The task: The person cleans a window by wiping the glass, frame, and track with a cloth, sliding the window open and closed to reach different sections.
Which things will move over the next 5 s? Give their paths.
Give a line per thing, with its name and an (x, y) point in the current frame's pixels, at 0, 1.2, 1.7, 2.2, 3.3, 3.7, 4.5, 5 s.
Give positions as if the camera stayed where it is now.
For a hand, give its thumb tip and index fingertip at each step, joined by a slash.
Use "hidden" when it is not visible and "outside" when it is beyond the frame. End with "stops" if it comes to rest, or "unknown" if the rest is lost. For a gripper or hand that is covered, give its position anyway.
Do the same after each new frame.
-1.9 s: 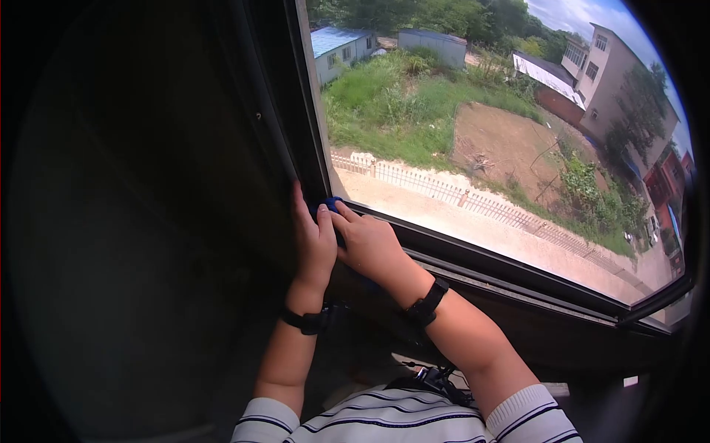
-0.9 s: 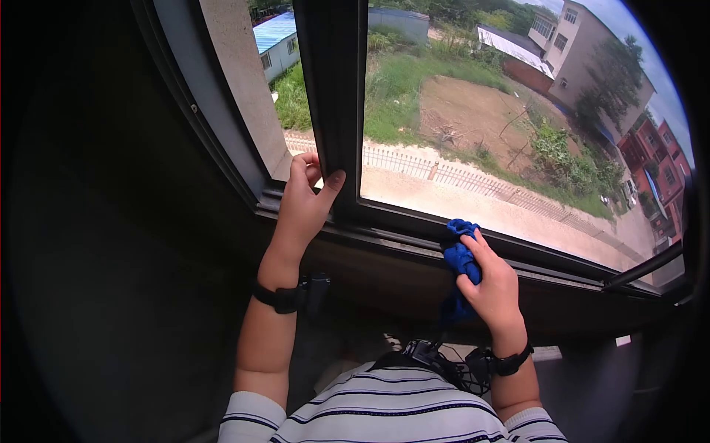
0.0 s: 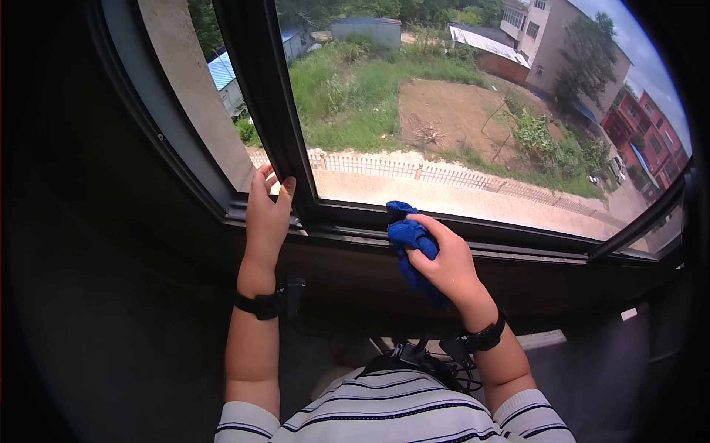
blue cloth: (412, 244) (395, 288) (395, 302) (433, 285) (455, 281) (483, 256) hidden (384, 131)
black-framed sliding window pane: (472, 109) (512, 44) stops
left hand: (296, 176)/(290, 172) (294, 257)/(309, 246) (425, 243)/(425, 243) (347, 362)/(341, 328) (346, 303)/(358, 291) (469, 329)/(457, 258) (247, 314)/(250, 307) (271, 315)/(276, 310)
right hand: (410, 251)/(410, 221) (472, 296)/(479, 278) (410, 323)/(372, 299) (503, 253)/(465, 222) (527, 222)/(506, 231) (464, 283)/(469, 244) unknown

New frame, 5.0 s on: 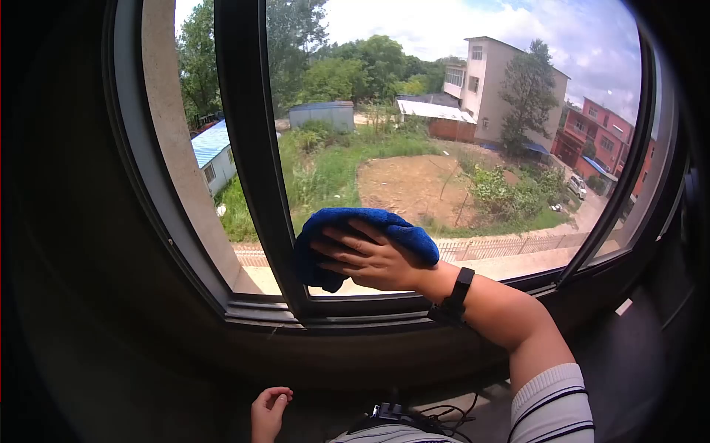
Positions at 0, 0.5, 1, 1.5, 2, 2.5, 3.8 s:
blue cloth: (361, 241) (562, 57) (423, 265) (591, 75) (477, 257) (607, 108) (585, 187)
black-framed sliding window pane: (449, 144) (449, 144) (449, 144) (449, 148) (469, 159) (467, 161) (505, 172)
left hand: (282, 395)/(285, 390) (301, 390)/(305, 385) (291, 361)/(292, 353) (252, 226)/(263, 232) (250, 228)/(261, 235) (239, 231)/(257, 238) (222, 230)/(242, 243)
right hand: (355, 274)/(321, 262) outside (422, 291)/(393, 283) (553, 2)/outside (471, 277)/(452, 271) (589, 44)/(588, 19) (571, 204)/(571, 188)

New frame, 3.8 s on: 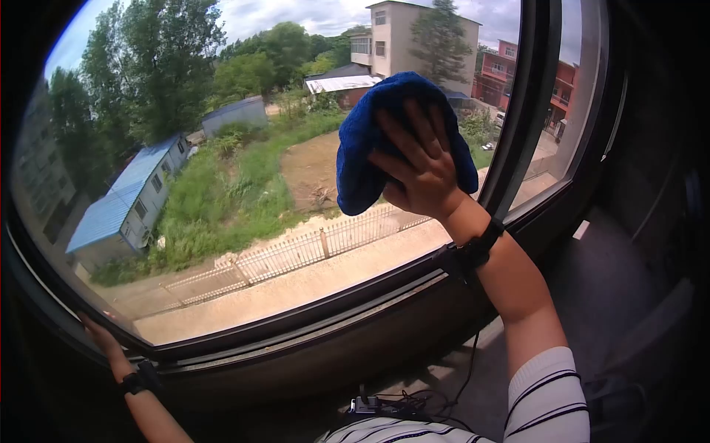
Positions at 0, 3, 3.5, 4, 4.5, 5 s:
blue cloth: (402, 135) (505, 45) (406, 235) (399, 181) (383, 99) (372, 219)
right hand: (379, 175)/(359, 152) outside (403, 248)/(381, 251) unknown

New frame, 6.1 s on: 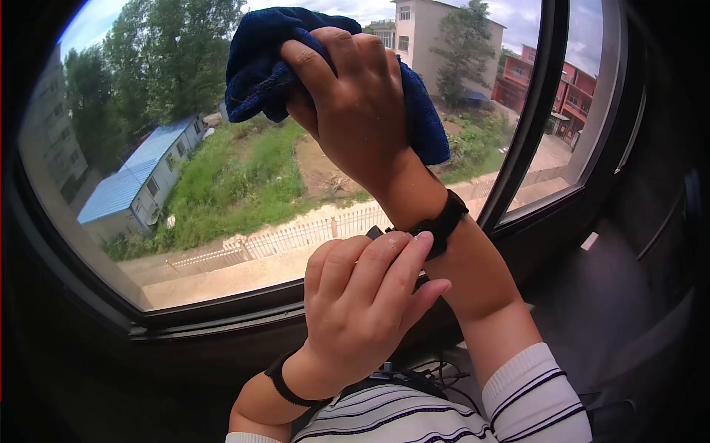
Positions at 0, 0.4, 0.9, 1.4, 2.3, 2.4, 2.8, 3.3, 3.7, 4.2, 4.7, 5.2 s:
blue cloth: (322, 69) (327, 91) (414, 99) (405, 57) (373, 210) (382, 226) outside (323, 248) outside (238, 258) outside (237, 253)
black-framed sliding window pane: (288, 144) (288, 144) (288, 144) (288, 144) (290, 122) (288, 120) (286, 120) (287, 126) (262, 128) (252, 128) (241, 129) (258, 129)
left hand: (424, 285)/(413, 247) (431, 271)/(422, 245) (458, 314)/(460, 289) (448, 270)/(428, 216) (101, 283)/(87, 276) (96, 283)/(82, 279) (78, 269)/(93, 268) (77, 265)/(98, 272) (80, 265)/(100, 269) (83, 262)/(102, 267) (75, 273)/(99, 270) (73, 276)/(98, 275)
right hand: (297, 93)/(289, 48) (300, 121)/(291, 75) (449, 62)/(432, 44) (413, 61)/(417, 42) (357, 231)/(334, 224) (375, 234)/(345, 230) outside (322, 256)/(283, 259) outside (240, 267)/(205, 265) outside (232, 268)/(190, 261)

